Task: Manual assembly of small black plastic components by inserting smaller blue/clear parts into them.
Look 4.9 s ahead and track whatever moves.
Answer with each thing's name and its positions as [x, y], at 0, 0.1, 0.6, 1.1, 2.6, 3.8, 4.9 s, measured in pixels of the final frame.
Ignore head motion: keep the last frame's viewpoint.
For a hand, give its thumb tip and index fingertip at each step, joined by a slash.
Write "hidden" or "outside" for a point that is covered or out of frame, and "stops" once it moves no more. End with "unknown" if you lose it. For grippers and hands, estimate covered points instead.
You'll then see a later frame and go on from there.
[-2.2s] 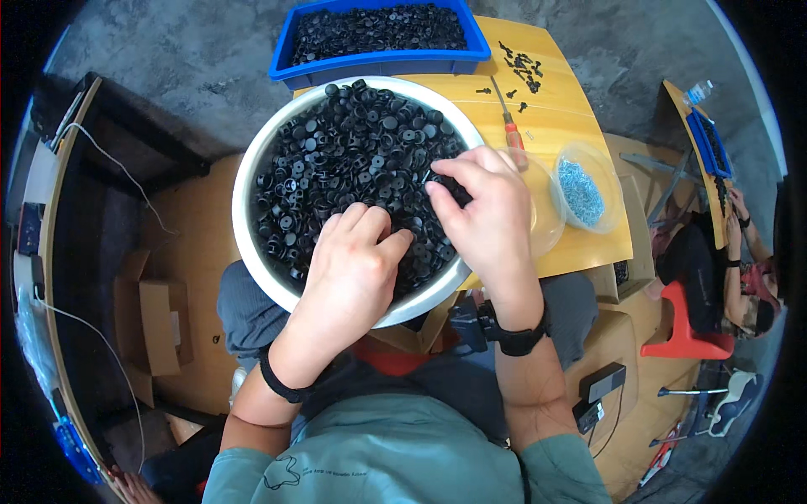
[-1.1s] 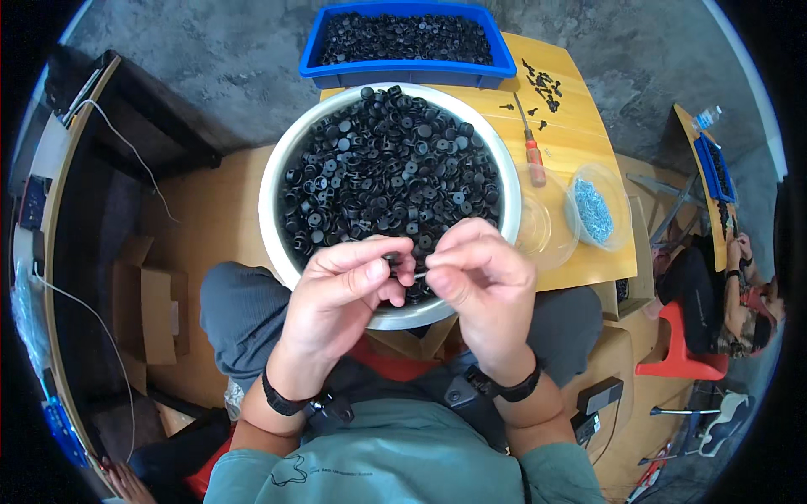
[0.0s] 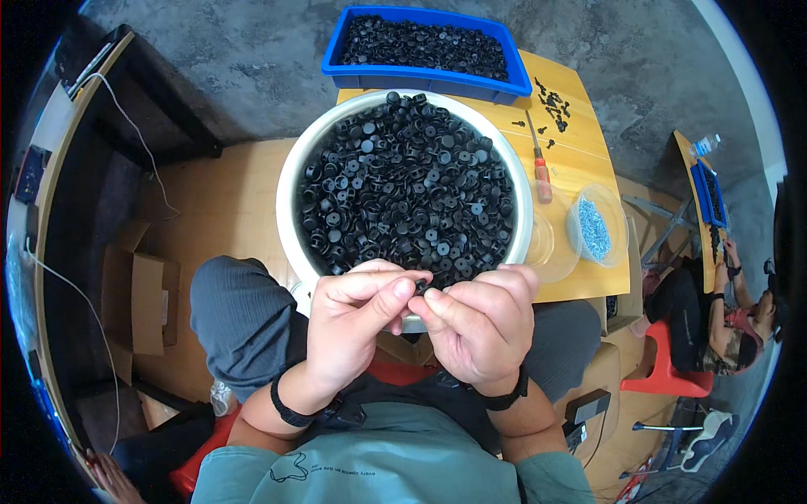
black plastic cap: [420, 286] [421, 290] [404, 298] [366, 269] [404, 288] [411, 296] [422, 328]
small silver screw: hidden hidden [413, 301] [377, 269] [414, 289] hidden hidden
black plastic cap: hidden hidden hidden hidden [444, 275] [423, 292] [427, 324]
left hand: [400, 283]/[421, 276] [406, 292]/[423, 280] [386, 304]/[401, 279] [352, 276]/[362, 244] [395, 300]/[404, 268] [406, 309]/[401, 287] [424, 341]/[424, 303]
right hand: [415, 307]/[433, 296] [413, 309]/[431, 298] [410, 315]/[426, 275] [430, 202]/[445, 195] [434, 294]/[438, 253] [427, 310]/[420, 274] [443, 319]/[431, 236]

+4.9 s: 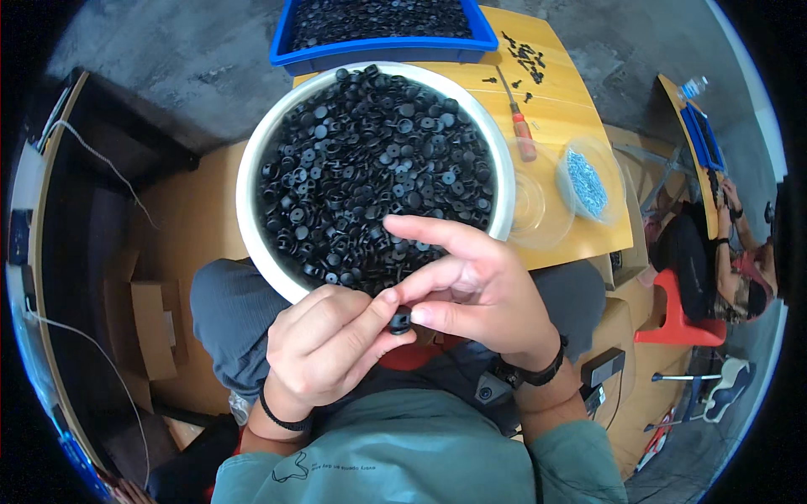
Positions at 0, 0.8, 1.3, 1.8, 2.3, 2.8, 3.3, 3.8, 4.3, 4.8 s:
black plastic cap: [398, 323] [394, 323] [417, 359] hidden hidden hidden hidden hidden hidden hidden
black plastic cap: [403, 318] [402, 319] [424, 356] hidden hidden hidden hidden hidden hidden hidden
small silver screw: hidden hidden hidden [518, 180] [533, 191] [511, 286] [520, 300] [510, 310] hidden hidden
left hand: [405, 335]/[395, 296] [421, 332]/[396, 309] [426, 367]/[421, 343] [405, 342]/[412, 321] [442, 319]/[442, 295] [504, 293]/[508, 277] [500, 297]/[484, 344] [504, 316]/[487, 331] [551, 242]/[540, 246] [400, 234]/[401, 219]
right hand: [420, 310]/[394, 219] [513, 189]/[516, 184] [501, 192]/[502, 189] [520, 188]/[521, 173] [541, 182]/[544, 171] [531, 279]/[539, 259] [539, 309]/[556, 295] [517, 295]/[519, 314] [590, 188]/[581, 186] [565, 184]/[564, 177]

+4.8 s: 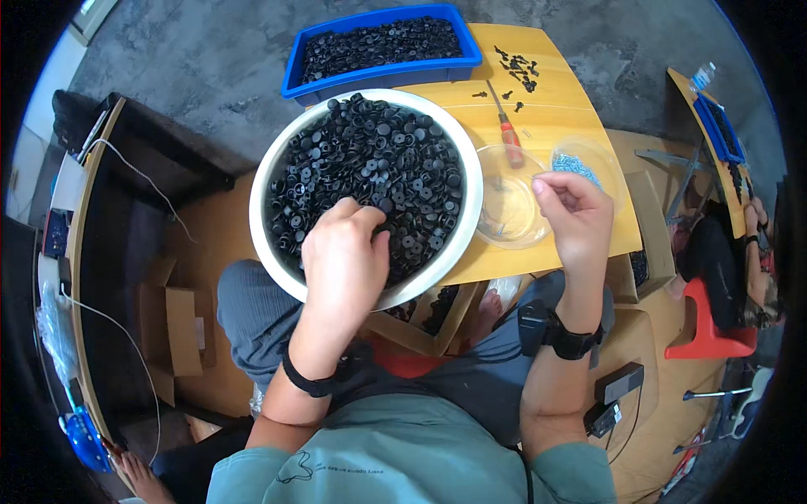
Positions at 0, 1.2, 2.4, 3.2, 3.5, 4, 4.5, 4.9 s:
small silver screw: hidden [384, 264] [368, 261] hidden hidden hidden hidden hidden
black plastic cap: hidden [371, 263] [361, 262] [331, 261] [341, 271] [348, 286] stops
black plastic cap: hidden hidden hidden [350, 256] [359, 267] [366, 280] [361, 279] [359, 278]
left hand: [378, 236]/[378, 223] [369, 274]/[376, 231] [352, 276]/[349, 248] [322, 274]/[324, 248] [336, 286]/[333, 257] [343, 302]/[337, 278] [344, 299]/[338, 275] [345, 295]/[338, 276]
right hand: [538, 182]/[538, 176] [394, 268]/[399, 265] [370, 256]/[370, 238] [356, 270]/[345, 241] [369, 278]/[356, 248] [370, 300]/[360, 259] stops

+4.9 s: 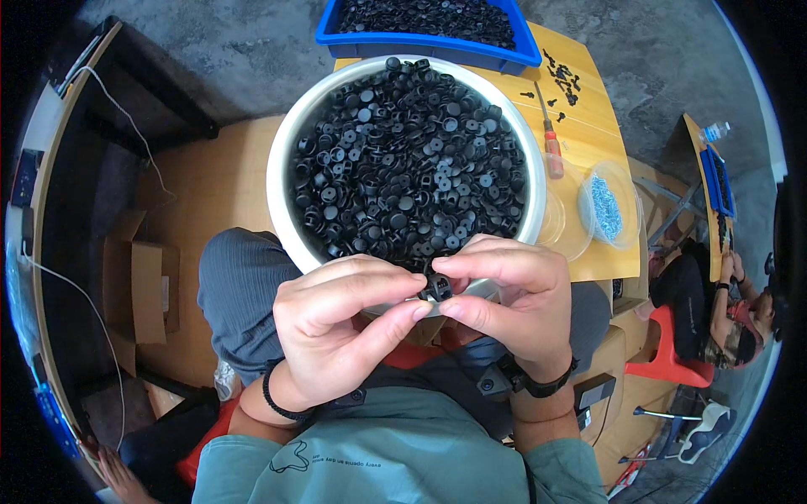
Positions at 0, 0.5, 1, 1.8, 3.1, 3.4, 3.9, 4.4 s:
small silver screw: hidden hidden hidden hidden [468, 253] [463, 259] [454, 269] [445, 278]
black plastic cap: hidden hidden hidden hidden [437, 252] [436, 257] [434, 267] [432, 278]
left hand: [418, 306]/[417, 284] [429, 309]/[430, 265] [425, 310]/[433, 285] [422, 359]/[431, 341] [432, 265]/[447, 226] [419, 269]/[454, 196] [416, 267]/[451, 201] [429, 291]/[432, 260]
right hand: [445, 306]/[439, 265] [442, 304]/[435, 274] [450, 297]/[449, 245] [545, 189]/[537, 188] [481, 255]/[483, 231] [455, 268]/[455, 250] [434, 267]/[445, 254] [449, 282]/[454, 258]

